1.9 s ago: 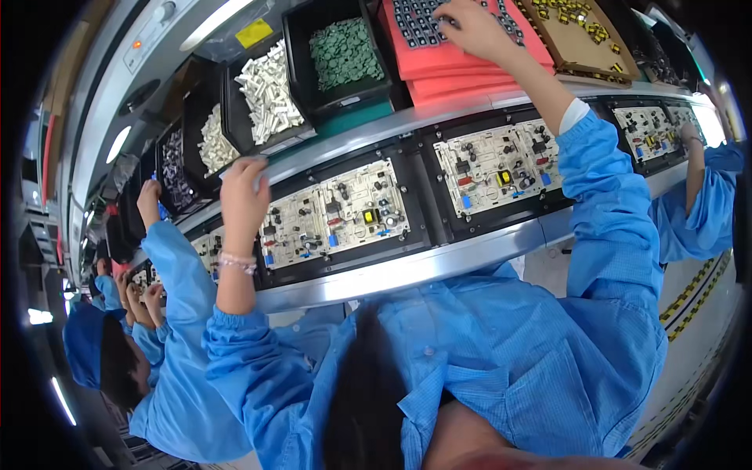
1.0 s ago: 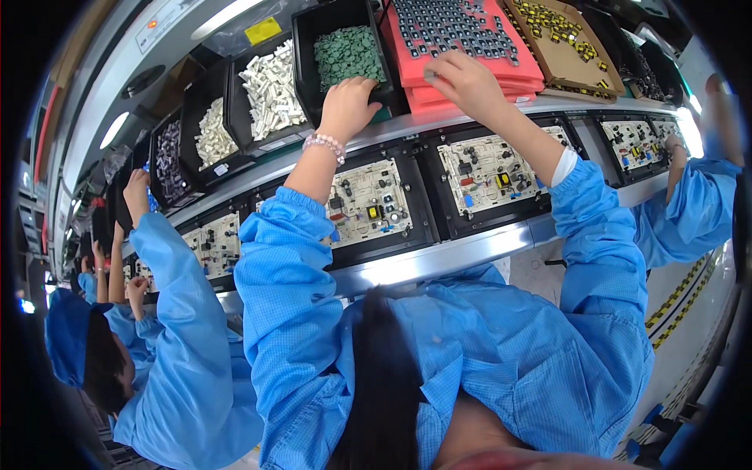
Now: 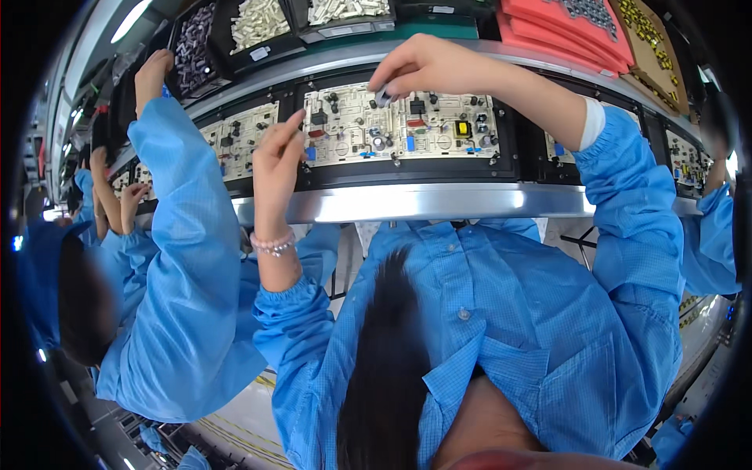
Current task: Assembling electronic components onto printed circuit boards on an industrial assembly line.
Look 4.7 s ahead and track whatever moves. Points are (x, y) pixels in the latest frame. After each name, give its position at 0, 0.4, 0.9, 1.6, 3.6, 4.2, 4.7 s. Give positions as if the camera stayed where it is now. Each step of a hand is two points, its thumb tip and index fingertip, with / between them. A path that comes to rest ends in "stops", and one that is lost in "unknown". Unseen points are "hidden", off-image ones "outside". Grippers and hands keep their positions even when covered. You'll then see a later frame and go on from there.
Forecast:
green disc component: hidden (300, 148) (281, 155) (277, 155) hidden hidden hidden
yellow and black transformer: hidden hidden hidden hidden hidden (641, 58) (584, 12)
left hand: (305, 137)/(303, 117) (300, 156)/(294, 143) (279, 160)/(274, 149) (276, 161)/(271, 149) (319, 133)/(318, 126) (301, 38)/(297, 40) (277, 55)/(294, 36)
right hand: (387, 89)/(370, 84) (377, 110)/(364, 109) (368, 110)/(364, 111) (366, 118)/(363, 118) (645, 89)/(641, 80) (638, 60)/(639, 53) (576, 18)/outside

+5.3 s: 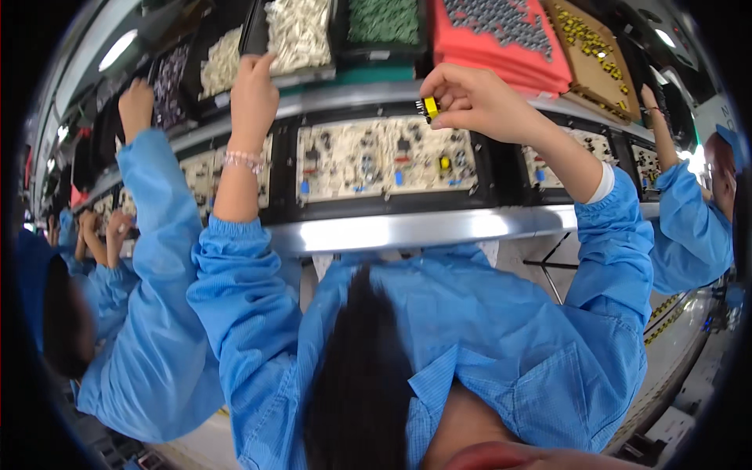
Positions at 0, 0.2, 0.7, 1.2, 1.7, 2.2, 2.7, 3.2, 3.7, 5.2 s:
yellow and black transformer: (429, 108) (380, 159) (367, 163) (356, 166) (350, 172) stops
white plastic connector: hidden (279, 96) (257, 155) (265, 170) (257, 167) hidden hidden hidden hidden hidden
small black and grey inductor: hidden hidden hidden hidden hidden hidden hidden hidden (468, 33) (258, 159)
left hand: (265, 78)/(275, 58) (271, 104)/(276, 91) (254, 164)/(251, 155) (265, 174)/(268, 166) (254, 176)/(252, 168) (206, 170)/(204, 168) (210, 166)/(206, 164) (210, 167)/(211, 168) (293, 87)/(295, 57) (213, 194)/(216, 183)
right hand: (438, 124)/(418, 97) (390, 165)/(375, 149) (358, 166)/(357, 158) (366, 170)/(354, 159) (365, 178)/(356, 166) (390, 168)/(369, 154) (481, 87)/(472, 73) (501, 24)/(503, 9) (470, 40)/(474, 23) (262, 155)/(254, 154)

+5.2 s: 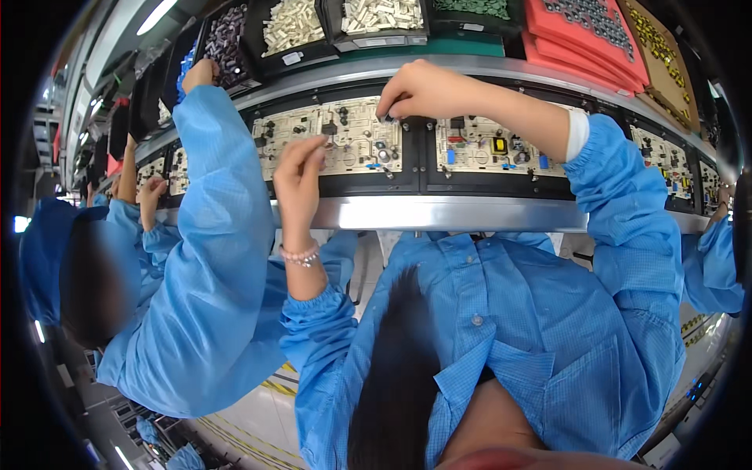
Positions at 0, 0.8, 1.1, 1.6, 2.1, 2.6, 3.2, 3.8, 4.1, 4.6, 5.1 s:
green disc component: (328, 142) (305, 165) (302, 167) (307, 166) (303, 165) (298, 170) (315, 172) (316, 170) (327, 148) (333, 145) (332, 142)
left hand: (319, 151)/(325, 139) (304, 171)/(301, 162) (301, 173)/(298, 165) (304, 173)/(303, 164) (298, 174)/(298, 164) (294, 176)/(293, 167) (312, 180)/(308, 170) (313, 179)/(309, 169) (321, 156)/(321, 149) (325, 150)/(325, 144) (325, 150)/(329, 144)
right hand: (394, 113)/(380, 111) (371, 122)/(369, 123) (372, 128)/(367, 128) (374, 130)/(374, 131) (374, 137)/(363, 135) (378, 140)/(373, 137) (396, 140)/(384, 136) (398, 135)/(387, 131) (403, 102)/(382, 88) (600, 38)/(594, 21) (653, 72)/(660, 66)

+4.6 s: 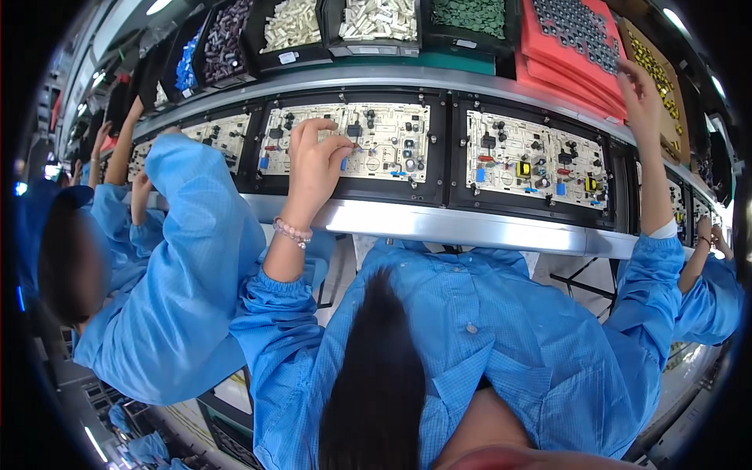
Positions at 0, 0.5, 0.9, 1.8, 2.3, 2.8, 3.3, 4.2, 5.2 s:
yellow and black transformer: hidden hidden hidden (640, 68) (518, 122) (427, 131) (387, 150) stops
white plastic connector: hidden hidden hidden hidden hidden hidden hidden (286, 88) (278, 103)
left hand: (344, 151)/(345, 145) (345, 151)/(351, 146) (344, 151)/(349, 143) (358, 25)/(362, 18) (362, 50)/(366, 31) (364, 20)/(358, 12) (300, 53)/(305, 45) (273, 86)/(285, 76) (275, 109)/(277, 106)
right hand: (623, 76)/(619, 60) (660, 106)/(667, 101) (650, 101)/(661, 101) (639, 65)/(641, 58) (509, 148)/(507, 109) (442, 143)/(423, 122) (405, 155)/(390, 142) (410, 156)/(392, 147) (431, 66)/(414, 44)

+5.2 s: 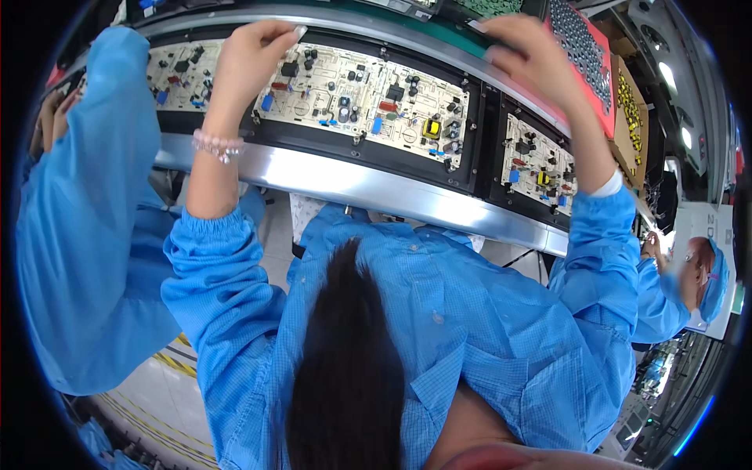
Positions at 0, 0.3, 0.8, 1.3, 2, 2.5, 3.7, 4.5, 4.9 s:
white plastic connector: (298, 32) (273, 49) hidden hidden hidden hidden hidden hidden hidden
small black and grey inductor: hidden hidden hidden hidden (492, 26) (497, 60) (328, 71) hidden hidden
left hand: (294, 37)/(292, 36) (271, 47)/(265, 44) (272, 53)/(263, 52) (267, 56)/(259, 53) (293, 27)/(282, 21) (434, 7)/(441, 0) outside (231, 87)/(240, 70) (226, 90)/(234, 72)
right hand: (494, 57)/(487, 30) (569, 49)/(574, 37) (559, 58)/(566, 43) (545, 42)/(558, 39) (487, 36)/(493, 13) (510, 64)/(487, 42) (341, 74)/(324, 65) (363, 72)/(349, 69) (364, 80)/(350, 82)

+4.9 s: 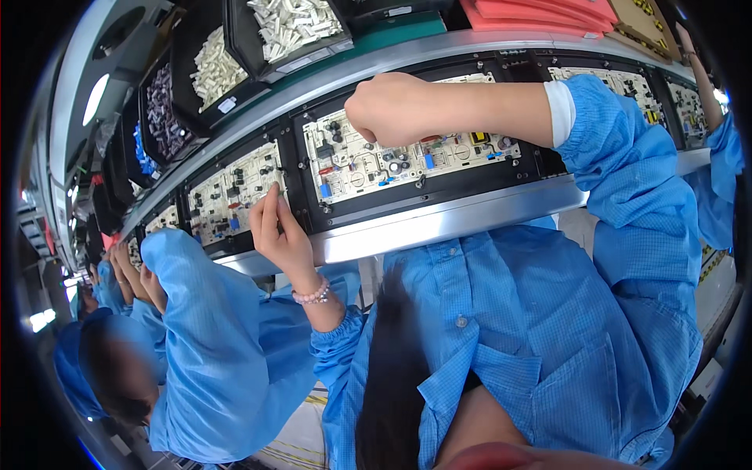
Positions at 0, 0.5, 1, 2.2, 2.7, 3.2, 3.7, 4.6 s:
green disc component: (278, 184) (268, 191) (273, 186) (315, 199) (298, 207) (296, 206) (287, 211) (327, 168)
left hand: (279, 201)/(275, 184) (268, 204)/(265, 189) (274, 200)/(271, 184) (308, 208)/(309, 200) (293, 216)/(293, 206) (292, 215)/(292, 205) (181, 105)/(189, 99) (315, 174)/(317, 167)
right hand: (389, 126)/(378, 133) (366, 142)/(359, 139) (378, 137)/(372, 139) (376, 135)/(372, 133) (369, 139)/(365, 136) (371, 139)/(368, 134) (366, 149)/(362, 143) (385, 134)/(382, 134)

